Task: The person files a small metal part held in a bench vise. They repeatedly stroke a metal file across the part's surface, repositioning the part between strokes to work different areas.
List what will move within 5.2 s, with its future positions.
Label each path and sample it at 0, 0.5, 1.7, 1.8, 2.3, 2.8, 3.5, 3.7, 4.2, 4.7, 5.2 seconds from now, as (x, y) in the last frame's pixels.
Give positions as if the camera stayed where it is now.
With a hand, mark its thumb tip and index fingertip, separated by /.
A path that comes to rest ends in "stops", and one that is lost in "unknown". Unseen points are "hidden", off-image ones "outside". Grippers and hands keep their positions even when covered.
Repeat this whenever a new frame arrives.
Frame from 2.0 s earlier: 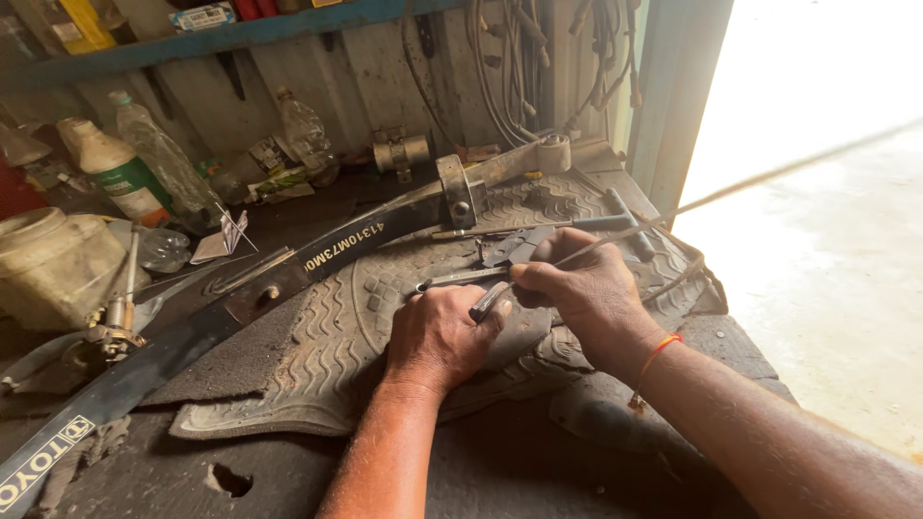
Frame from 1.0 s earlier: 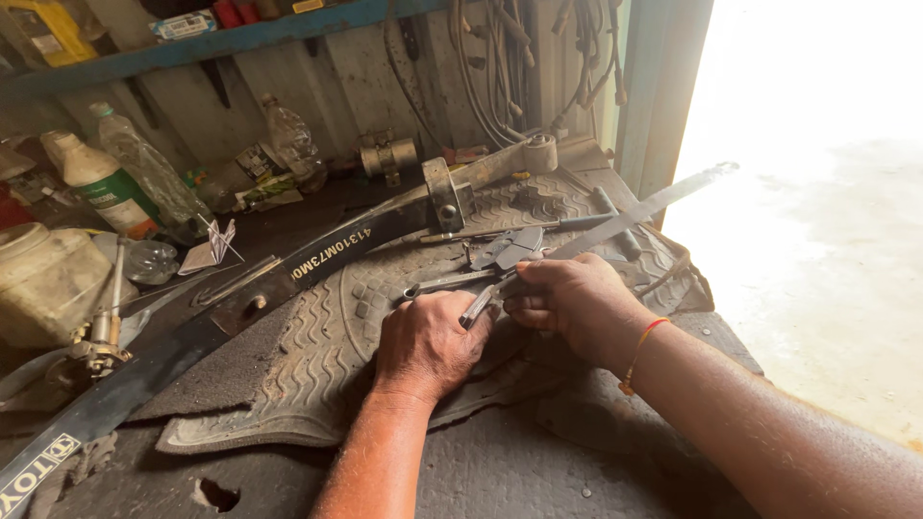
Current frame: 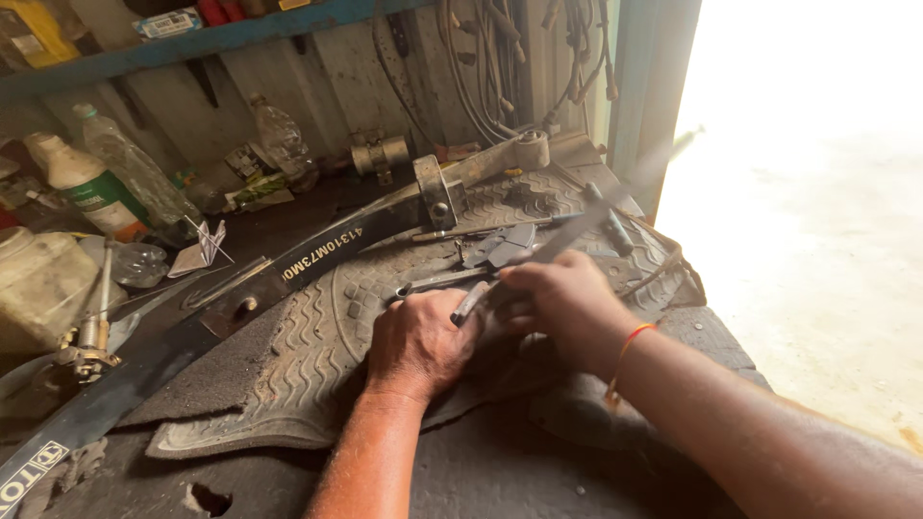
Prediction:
long flat hacksaw blade: (588, 216) (594, 210) (585, 203) (584, 209) (587, 205) (593, 188) (590, 191) (612, 181) (658, 233) (658, 234) (655, 208)
left hand: (483, 301)/(470, 312) (483, 312)/(471, 308) (489, 308)/(475, 301) (490, 309)/(473, 305) (488, 312)/(473, 307) (503, 307)/(472, 310) (496, 312)/(473, 305) (493, 303)/(469, 314) stops
right hand: (509, 272)/(504, 278) (507, 268)/(502, 276) (499, 274)/(493, 284) (499, 274)/(492, 292) (498, 270)/(494, 286) (496, 270)/(496, 267) (494, 272)/(497, 268) (510, 255)/(509, 247) (500, 299)/(502, 291) (502, 291)/(508, 284) (498, 286)/(504, 277)

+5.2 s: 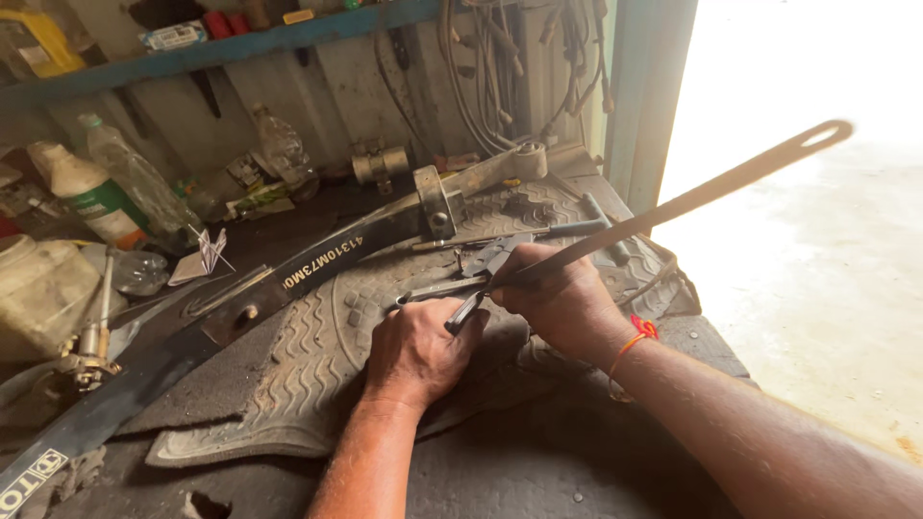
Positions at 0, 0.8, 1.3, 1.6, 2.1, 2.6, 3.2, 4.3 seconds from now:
long flat hacksaw blade: (649, 219) (624, 187) (651, 204) (657, 207) (617, 187) (613, 184) (619, 184) (611, 184)
left hand: (486, 310)/(471, 316) (489, 335)/(484, 304) (479, 322)/(471, 301) stops
right hand: (495, 296)/(501, 287) (503, 298)/(508, 287) (510, 298)/(508, 286) (503, 303)/(500, 291) (513, 300)/(511, 283) stops

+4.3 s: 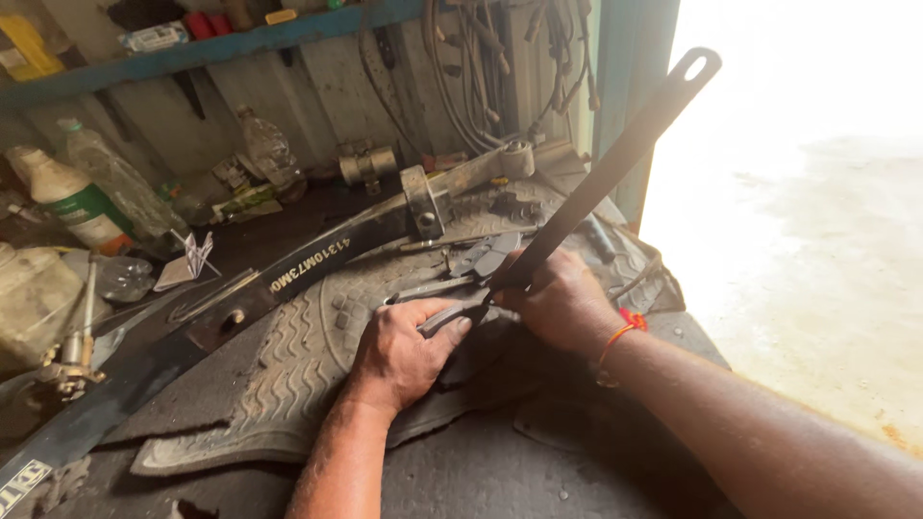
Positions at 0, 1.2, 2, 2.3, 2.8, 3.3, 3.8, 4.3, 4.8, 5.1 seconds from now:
long flat hacksaw blade: (596, 185) (600, 188) (590, 177) (572, 180) (600, 174) (598, 171) (616, 175) (595, 173) (589, 202) (587, 213)
right hand: (499, 297)/(497, 280) (496, 303)/(496, 288) (479, 309)/(475, 299) (486, 311)/(485, 301) (484, 292)/(480, 287) (500, 284)/(505, 279) (490, 282)/(490, 282) (469, 289)/(472, 288) (494, 281)/(493, 288) (495, 282)/(495, 292)

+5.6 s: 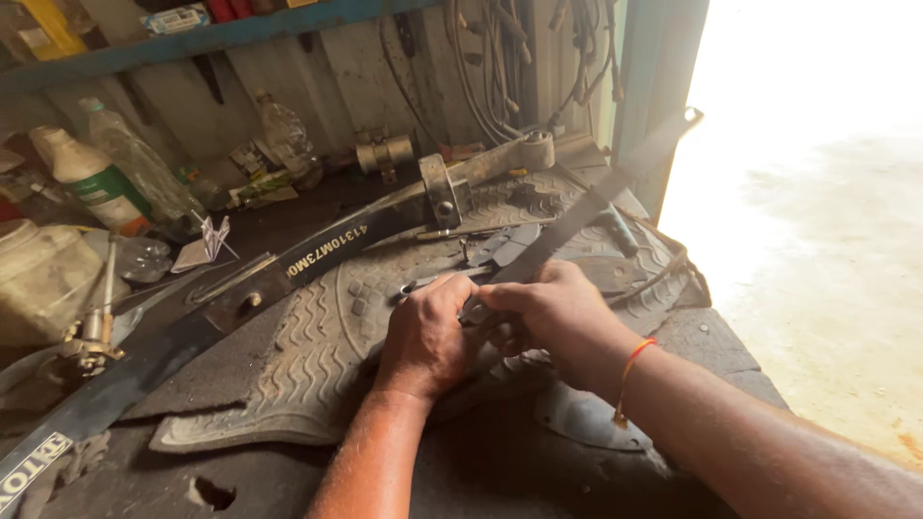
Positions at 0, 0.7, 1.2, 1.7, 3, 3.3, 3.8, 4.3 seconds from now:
long flat hacksaw blade: (583, 212) (596, 193) (595, 189) (619, 201) (633, 166) (625, 160) (606, 146) (611, 157)
left hand: (510, 327)/(478, 299) (489, 316)/(474, 297) (482, 312)/(477, 297) (494, 313)/(475, 298) (483, 319)/(470, 302) (487, 313)/(477, 301) stops
right hand: (488, 281)/(486, 299) (484, 284)/(484, 293) (477, 287)/(480, 300) (503, 272)/(500, 284) (516, 255)/(521, 256) (510, 265)/(515, 271) (507, 272)/(510, 265) (502, 269)/(507, 263)

